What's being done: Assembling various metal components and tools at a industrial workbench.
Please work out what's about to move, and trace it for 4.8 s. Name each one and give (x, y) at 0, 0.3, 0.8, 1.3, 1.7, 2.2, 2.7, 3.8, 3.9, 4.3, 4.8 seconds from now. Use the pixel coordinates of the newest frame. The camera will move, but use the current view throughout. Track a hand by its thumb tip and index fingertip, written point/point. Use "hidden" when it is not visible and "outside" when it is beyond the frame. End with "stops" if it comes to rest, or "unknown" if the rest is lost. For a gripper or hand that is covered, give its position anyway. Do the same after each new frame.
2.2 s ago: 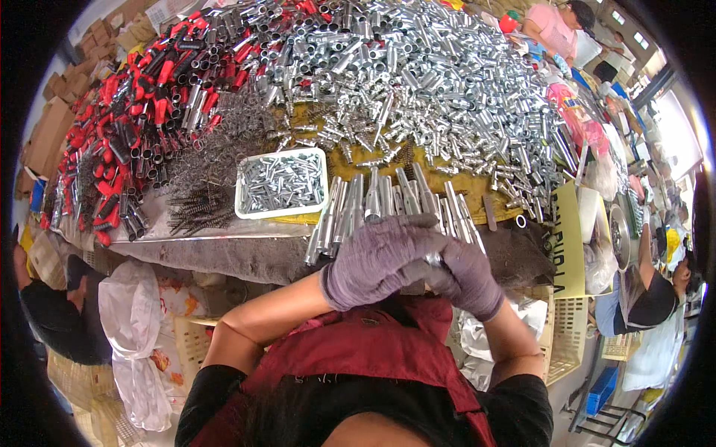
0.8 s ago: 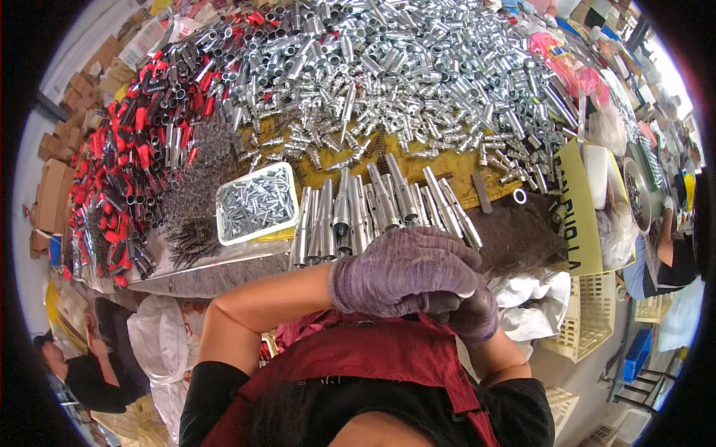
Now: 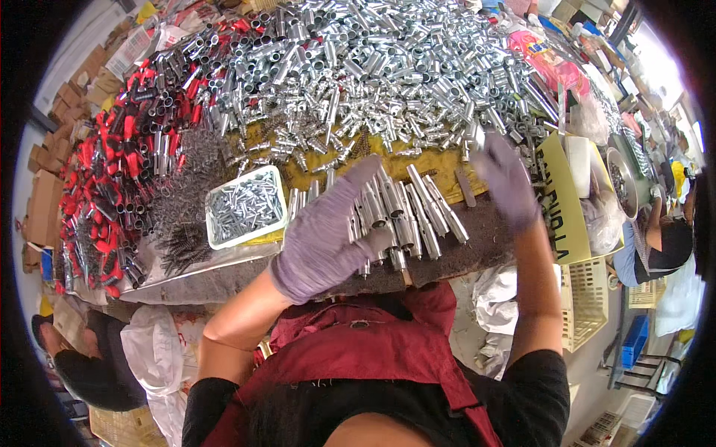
silver metal tube assembly: (479, 136) (427, 172) (284, 270) (177, 289) (289, 298) (382, 224) (391, 236) hidden hidden hidden hidden
silver metal tube assembly: hidden hidden hidden hidden hidden hidden hidden hidden (465, 227) (470, 220) (400, 209)
left hand: (385, 230)/(377, 164) (336, 243)/(326, 190) (337, 199)/(363, 211) (271, 210)/(281, 201) (371, 289)/(375, 258) (420, 265)/(423, 284) (324, 278)/(348, 272) (386, 284)/(407, 259) (397, 230)/(422, 188) (349, 76)/(361, 61) (382, 230)/(378, 198)
right hand: (472, 154)/(472, 136) (499, 120)/(500, 100) (382, 243)/(371, 207) (308, 256)/(268, 235) (330, 261)/(371, 255) (401, 154)/(417, 165) (454, 109)/(458, 93) (417, 276)/(387, 268) (466, 231)/(453, 227) (468, 237)/(473, 221) (439, 223)/(441, 195)

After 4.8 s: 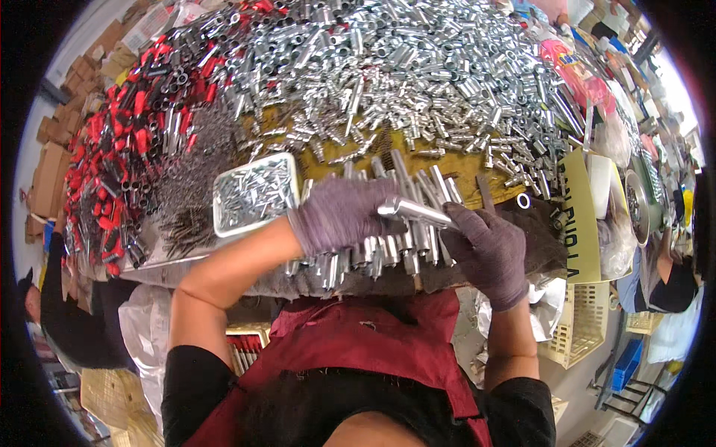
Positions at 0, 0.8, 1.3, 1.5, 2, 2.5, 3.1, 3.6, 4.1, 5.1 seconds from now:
silver metal tube assembly: (416, 211) (272, 304) (328, 286) (446, 204) hidden hidden hidden hidden hidden hidden
silver metal tube assembly: hidden hidden hidden hidden hidden hidden (419, 167) (410, 194) (428, 163) (347, 233)
left hand: (395, 232)/(394, 198) (293, 314)/(291, 299) (349, 359)/(344, 303) (441, 304)/(442, 284) (384, 136)/(383, 119) (359, 119)/(365, 107) (403, 155)/(406, 111) (405, 215)/(401, 173) (391, 207)/(380, 154) (304, 205)/(329, 205)
right hand: (456, 229)/(460, 201) (342, 330)/(338, 279) (381, 283)/(394, 256) (435, 208)/(430, 185) (428, 169)/(411, 158) (422, 153)/(424, 141) (425, 155)/(399, 166) (420, 186)/(406, 209) (433, 163)/(424, 158) (357, 236)/(354, 214)

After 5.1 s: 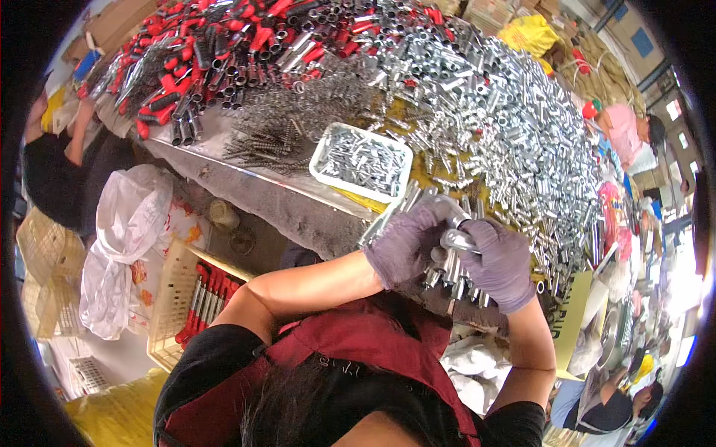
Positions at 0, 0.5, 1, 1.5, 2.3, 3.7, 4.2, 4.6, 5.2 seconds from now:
silver metal tube assembly: (456, 239) (338, 179) (201, 149) (213, 148) (227, 150) (198, 176) (200, 178) (207, 167) (210, 135)
red and black pistol-grip handle: hidden hidden hidden (300, 7) (280, 12) (264, 70) stops
red and black pistol-grip handle: hidden hidden hidden hidden hidden (273, 41) (273, 41) (273, 41) (316, 61)
left hand: (442, 200)/(454, 212) (323, 155)/(342, 155) (220, 147)/(212, 140) (226, 147)/(221, 149) (239, 150)/(236, 144) (216, 162)/(219, 170) (220, 167)/(223, 167) (220, 156)/(223, 163) (223, 136)/(225, 136)
right hand: (459, 246)/(469, 229) (382, 209)/(373, 148) (380, 81)/(388, 74) (283, 35)/(288, 26) (312, 12)/(316, 10) (286, 9)/(287, 4) (283, 16)/(294, 17) (288, 34)/(299, 38) (315, 55)/(320, 55)

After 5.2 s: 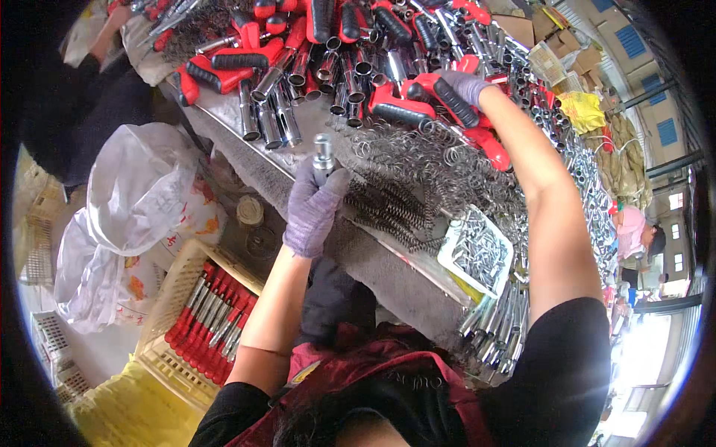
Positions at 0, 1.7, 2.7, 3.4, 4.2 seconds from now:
silver metal tube assembly: (323, 154) (467, 265) (500, 235) (512, 245) (595, 228)
wire coil spring: hidden (528, 225) (539, 243) (546, 286) (569, 322)
left hand: (350, 168)/(343, 163) (464, 287)/(460, 274) (496, 269)/(492, 243) (521, 279)/(515, 265) (581, 263)/(572, 248)
right hand: (441, 87)/(441, 87) (532, 227)/(530, 219) (547, 241)/(541, 226) (540, 299)/(549, 277) (556, 335)/(562, 332)

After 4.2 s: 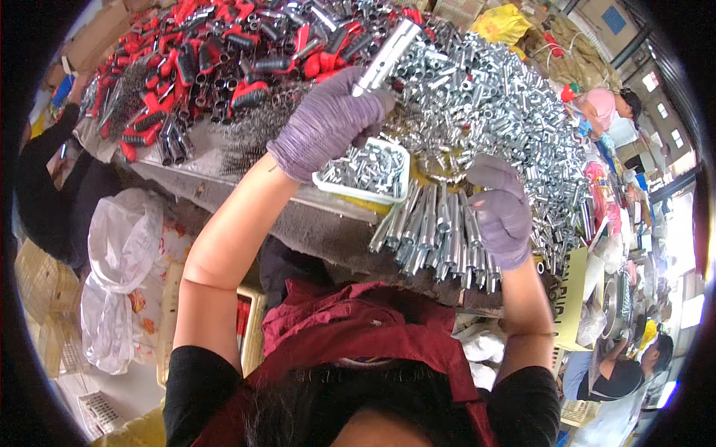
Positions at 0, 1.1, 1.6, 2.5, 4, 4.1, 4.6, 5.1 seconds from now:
silver metal tube assembly: (384, 60) (380, 59) (410, 143) (342, 189) (331, 227) stops
wire coil spring: (470, 179) (497, 136) hidden hidden hidden hidden hidden hidden
chrome outer tube: hidden hidden hidden (404, 73) (348, 203) (345, 204) (336, 201) (342, 199)
left hand: (393, 99)/(385, 97) (396, 58)/(394, 71) (410, 167)/(402, 158) (326, 181)/(341, 186) (332, 225)/(349, 224) (328, 224)/(344, 224) (335, 224)/(348, 221) (340, 230)/(343, 210)
right hand: (466, 204)/(463, 193) (507, 160)/(495, 142) (442, 116)/(430, 108) (426, 43)/(438, 42) (367, 174)/(368, 171) (370, 173)/(367, 169) (349, 201)/(347, 191) (354, 226)/(341, 213)

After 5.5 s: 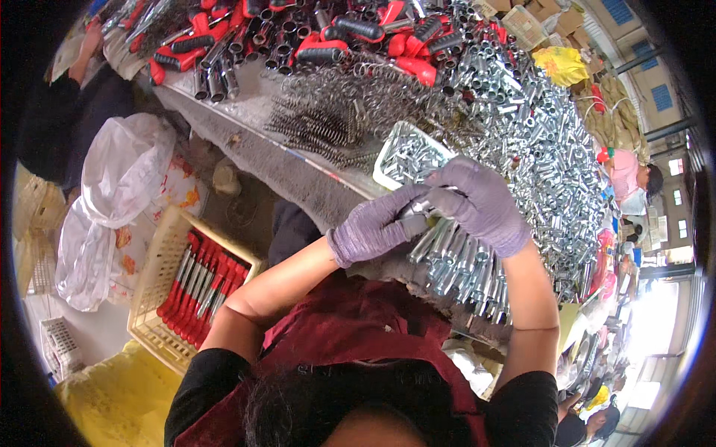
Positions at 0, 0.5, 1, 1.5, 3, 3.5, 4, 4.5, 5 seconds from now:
silver metal tube assembly: (412, 209) (390, 189) (386, 212) (383, 212) (397, 203) (385, 206) (393, 199) (382, 204) (381, 202)
chrome outer tube: (427, 201) (403, 171) (411, 207) (406, 208) hidden hidden hidden hidden hidden
red metal sleeve: hidden hidden hidden hidden (435, 190) (414, 191) (424, 184) (409, 190) (406, 184)
left hand: (421, 229)/(425, 191) (392, 201)/(396, 186) (400, 227)/(407, 204) (394, 231)/(402, 204) (416, 219)/(413, 188) (401, 214)/(404, 188) (415, 216)/(418, 177) (401, 216)/(397, 194) (401, 214)/(397, 194)
right hand: (431, 202)/(431, 183) (470, 100)/(471, 102) (493, 42)/(503, 43) (482, 36)/(489, 34) (413, 207)/(428, 179) (480, 131)/(477, 120) (481, 136)/(481, 122) (507, 205)/(512, 208) (505, 202)/(512, 204)

